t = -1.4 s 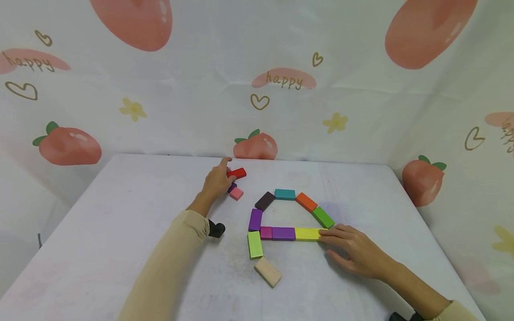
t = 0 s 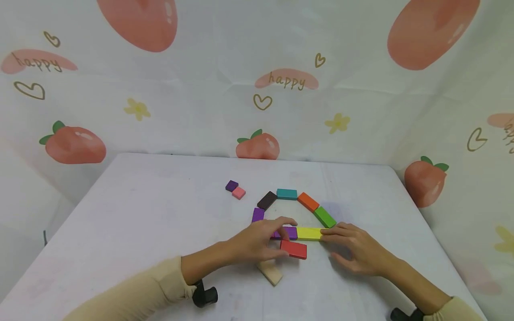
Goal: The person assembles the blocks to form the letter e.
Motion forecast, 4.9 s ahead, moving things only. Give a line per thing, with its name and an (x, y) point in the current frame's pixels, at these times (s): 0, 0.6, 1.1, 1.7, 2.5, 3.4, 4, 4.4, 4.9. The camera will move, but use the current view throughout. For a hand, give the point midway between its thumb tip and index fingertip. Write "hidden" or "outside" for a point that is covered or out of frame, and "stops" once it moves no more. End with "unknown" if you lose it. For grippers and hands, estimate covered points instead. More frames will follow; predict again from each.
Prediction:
red rectangular block: (294, 250) (299, 279) (296, 282) (297, 283) (296, 285) (296, 285) (299, 283) stops
left hand: (291, 241) (299, 271) (298, 277) (298, 279) (297, 280) (297, 280) (287, 243) (251, 190) (234, 186)

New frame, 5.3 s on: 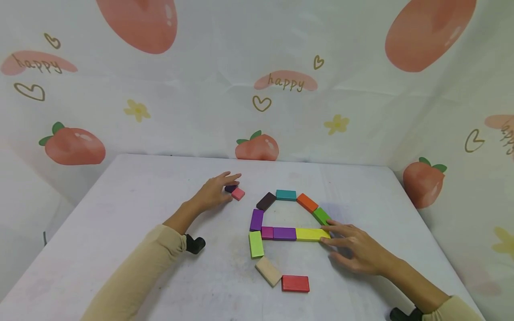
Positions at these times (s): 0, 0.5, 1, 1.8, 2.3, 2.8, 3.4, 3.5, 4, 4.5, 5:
small light pink block: (238, 193) (238, 193) (240, 192) (276, 213) (299, 246) (315, 277) (318, 284) stops
left hand: (233, 186) (234, 186) (237, 186) (274, 208) (301, 243) (319, 276) (322, 282) (322, 282) (320, 283) (317, 266) (265, 198)

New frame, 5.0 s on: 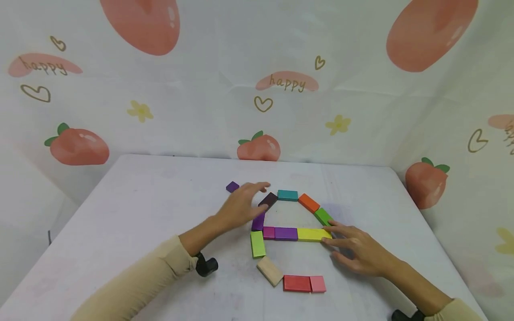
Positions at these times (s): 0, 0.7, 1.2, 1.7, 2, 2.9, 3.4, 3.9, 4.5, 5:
small dark purple block: (232, 186) (232, 186) (232, 187) (237, 188) (253, 193) (311, 252) (329, 277) (334, 283) (333, 284) hidden
left hand: (267, 198) (232, 184) (229, 184) (236, 185) (253, 190) (315, 249) (336, 276) (342, 282) (338, 283) unknown

